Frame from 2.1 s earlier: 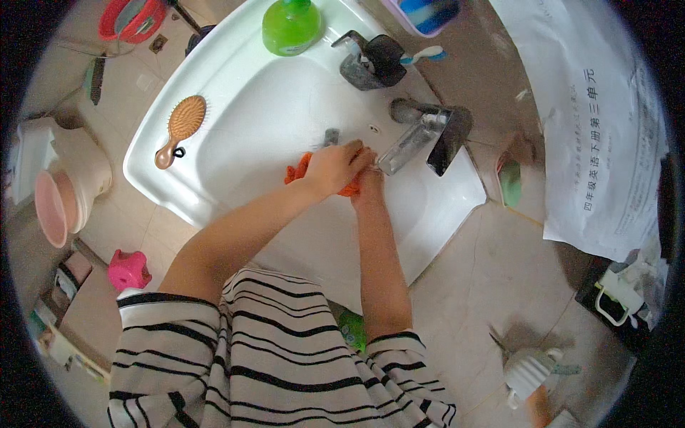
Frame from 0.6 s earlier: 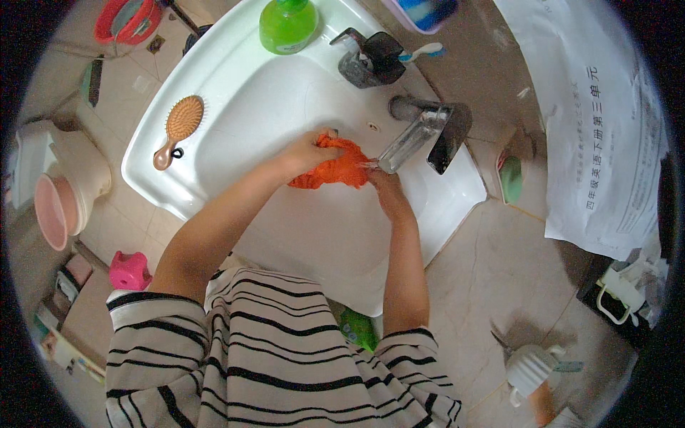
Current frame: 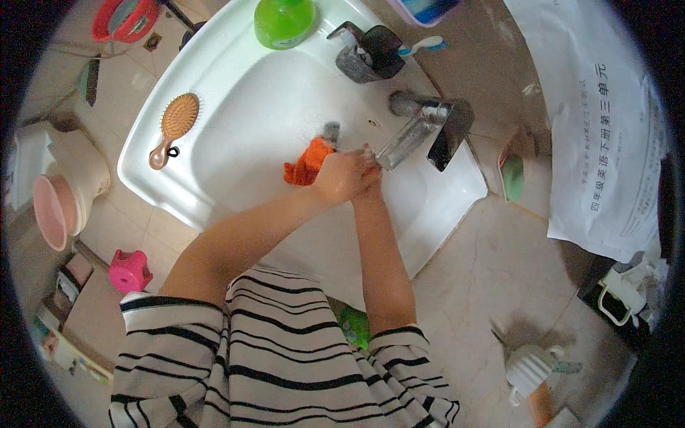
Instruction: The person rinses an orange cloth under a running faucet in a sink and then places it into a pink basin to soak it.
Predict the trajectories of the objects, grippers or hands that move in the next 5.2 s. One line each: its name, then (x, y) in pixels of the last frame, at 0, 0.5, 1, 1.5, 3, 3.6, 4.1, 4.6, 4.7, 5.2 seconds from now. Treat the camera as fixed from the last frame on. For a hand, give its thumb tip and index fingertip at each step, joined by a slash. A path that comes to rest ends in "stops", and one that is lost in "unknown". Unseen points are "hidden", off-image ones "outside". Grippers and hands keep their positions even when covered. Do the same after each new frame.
orange cloth: (311, 163) (336, 161) (310, 161) (358, 186) (337, 176) (351, 182) (362, 173) (355, 185) stops
left hand: (374, 168)/(369, 159) (350, 158)/(344, 154) (369, 164)/(363, 157) (338, 182)/(333, 166) (377, 200)/(375, 189) (352, 143)/(349, 142) (366, 185)/(364, 175) (376, 166)/(369, 163) (368, 155)/(360, 155) (351, 187)/(351, 173)
right hand: (359, 146)/(350, 145) (359, 151)/(355, 146) (367, 147)/(350, 143) (384, 189)/(373, 174) (370, 167)/(355, 151) (372, 167)/(361, 157) (363, 169)/(364, 153) (372, 162)/(363, 155) (369, 165)/(363, 160) (362, 195)/(373, 174)

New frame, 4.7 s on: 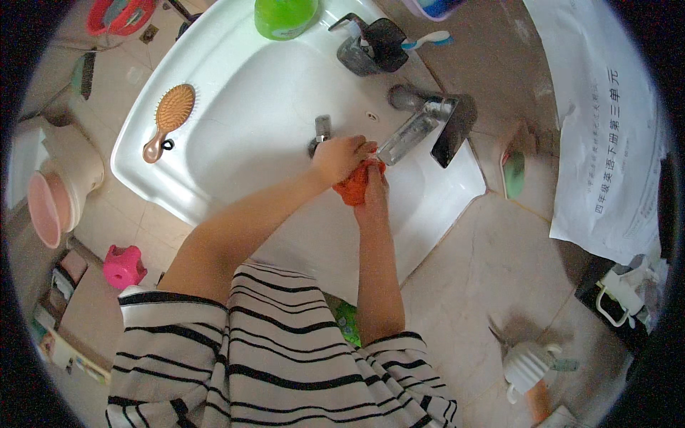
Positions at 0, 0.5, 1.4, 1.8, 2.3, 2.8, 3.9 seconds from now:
orange cloth: (355, 184) (355, 183) (342, 192) (343, 181) (333, 186) (341, 172) (330, 170)
left hand: (371, 151)/(362, 151) (353, 183)/(353, 168) (372, 157)/(366, 149) (352, 148)/(350, 148) (378, 167)/(369, 158) (332, 145)/(336, 144) (349, 141)/(348, 149)
right hand: (372, 162)/(366, 156) (363, 192)/(375, 171) (366, 154)/(350, 149) (371, 155)/(362, 146) (372, 154)/(362, 150) (368, 164)/(368, 158) (362, 143)/(361, 139)

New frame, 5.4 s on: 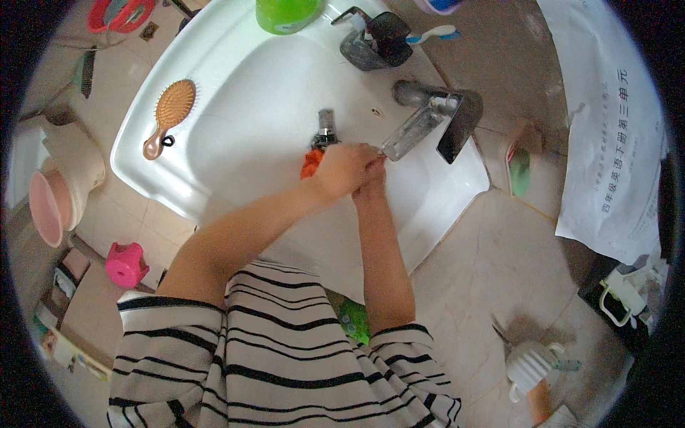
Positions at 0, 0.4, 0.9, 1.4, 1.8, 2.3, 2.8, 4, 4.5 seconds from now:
orange cloth: (314, 164) (350, 163) (340, 171) (337, 170) (324, 165) (353, 182) (347, 168) (325, 172) (349, 165)
left hand: (378, 160)/(369, 157) (352, 149)/(350, 148) (362, 141)/(359, 136) (364, 140)/(356, 138) (382, 180)/(377, 167) (379, 151)/(368, 150) (351, 140)/(350, 143) (391, 198)/(385, 186) (357, 153)/(346, 151)
right hand: (367, 144)/(352, 142) (371, 139)/(362, 141) (368, 137)/(356, 137) (361, 169)/(360, 163) (388, 158)/(377, 150) (375, 149)/(357, 143) (375, 167)/(371, 153) (381, 153)/(368, 147) (370, 144)/(362, 144)

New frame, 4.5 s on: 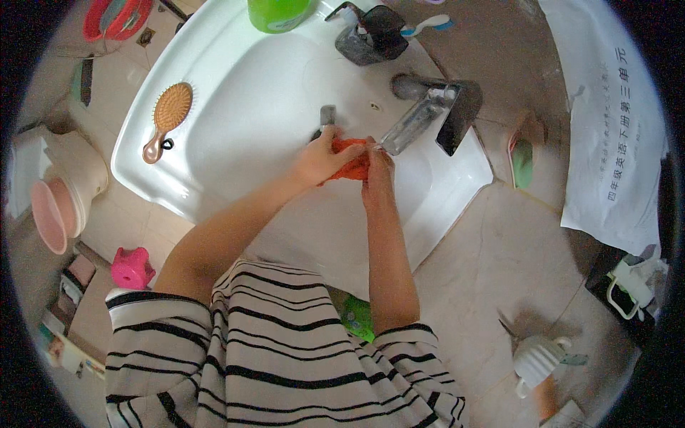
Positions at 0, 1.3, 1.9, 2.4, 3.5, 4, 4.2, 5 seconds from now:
orange cloth: (350, 162) (285, 173) (275, 171) (296, 195) (359, 170) (355, 160) (363, 165) (355, 160)
left hand: (357, 149)/(346, 148) (258, 177)/(256, 182) (250, 182)/(246, 186) (300, 221)/(290, 216) (385, 204)/(383, 182) (381, 156)/(377, 151) (353, 122)/(356, 124) (398, 198)/(397, 187)
right hand: (371, 140)/(363, 140) (332, 118)/(325, 119) (344, 170)/(351, 153) (286, 203)/(293, 163) (380, 161)/(363, 149) (383, 149)/(372, 146) (395, 167)/(387, 156) (373, 144)/(358, 137)

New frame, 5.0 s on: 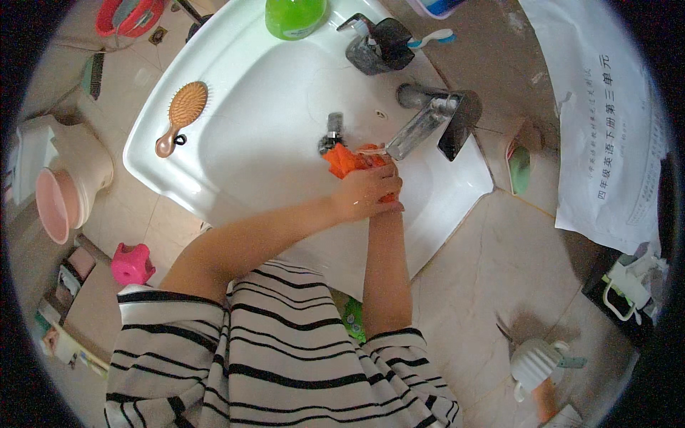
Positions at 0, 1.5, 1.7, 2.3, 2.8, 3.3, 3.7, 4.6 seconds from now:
orange cloth: (355, 164) (361, 179) (359, 172) (364, 167) (335, 150) (359, 160) (353, 174) (368, 164)
left hand: (397, 200)/(396, 189) (378, 143)/(374, 139) (371, 142)/(362, 143) (362, 138)/(364, 140) (392, 165)/(381, 161) (344, 148)/(349, 130) (363, 216)/(378, 206) (378, 161)/(371, 151)
right hand: (373, 148)/(358, 142) (378, 141)/(368, 134) (374, 145)/(364, 144) (381, 155)/(383, 142) (376, 155)/(367, 146) (396, 180)/(396, 177) (394, 171)/(381, 162) (371, 145)/(357, 135)

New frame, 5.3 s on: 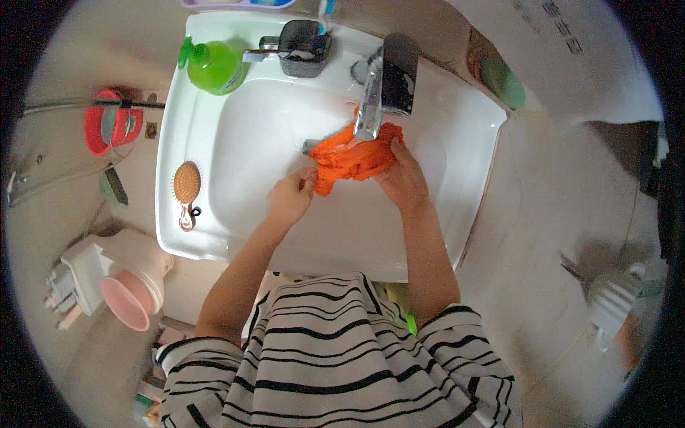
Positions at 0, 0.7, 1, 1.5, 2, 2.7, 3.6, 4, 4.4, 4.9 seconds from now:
orange cloth: (354, 156) (359, 156) (356, 151) (346, 172) (328, 162) (334, 158) (340, 149) (362, 162) (343, 153) (322, 170)
left hand: (312, 183)/(311, 175) (377, 167)/(372, 154) (370, 145)/(355, 155) (348, 134)/(341, 138) (376, 171)/(376, 165) (363, 151)/(360, 142) (370, 146)/(368, 142) (344, 159)/(342, 147) (324, 125)/(330, 126) (380, 146)/(375, 146)
right hand: (396, 138)/(380, 128) (364, 133)/(348, 128) (357, 130)/(348, 133) (352, 136)/(345, 141) (355, 142)/(344, 142) (364, 128)/(357, 131) (351, 135)/(334, 137) (369, 162)/(366, 145) (364, 144)/(355, 136) (359, 138)/(345, 137)

